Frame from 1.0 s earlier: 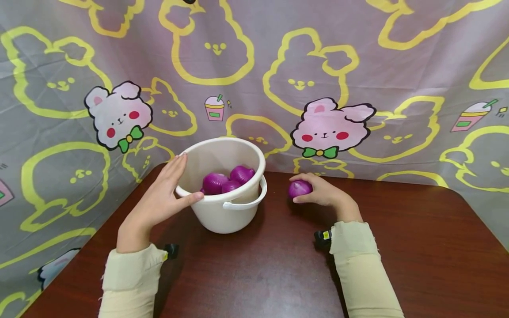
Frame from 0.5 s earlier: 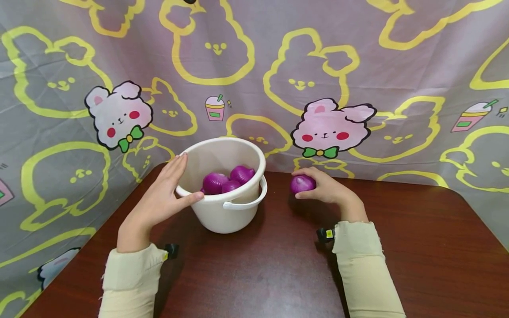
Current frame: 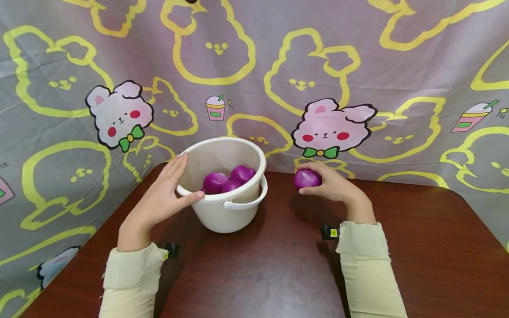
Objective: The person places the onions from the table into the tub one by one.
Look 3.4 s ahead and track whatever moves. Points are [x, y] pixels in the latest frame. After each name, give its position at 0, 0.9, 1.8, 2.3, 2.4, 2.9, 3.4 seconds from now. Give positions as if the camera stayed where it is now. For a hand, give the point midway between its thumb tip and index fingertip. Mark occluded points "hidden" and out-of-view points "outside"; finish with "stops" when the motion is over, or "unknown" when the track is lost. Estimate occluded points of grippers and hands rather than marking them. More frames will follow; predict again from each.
purple onion: [308, 179] [315, 171] [307, 172] [292, 177] [288, 177] [270, 176] [253, 165]
right hand: [298, 181] [303, 172] [294, 176] [279, 180] [275, 181] [258, 179] [243, 168]

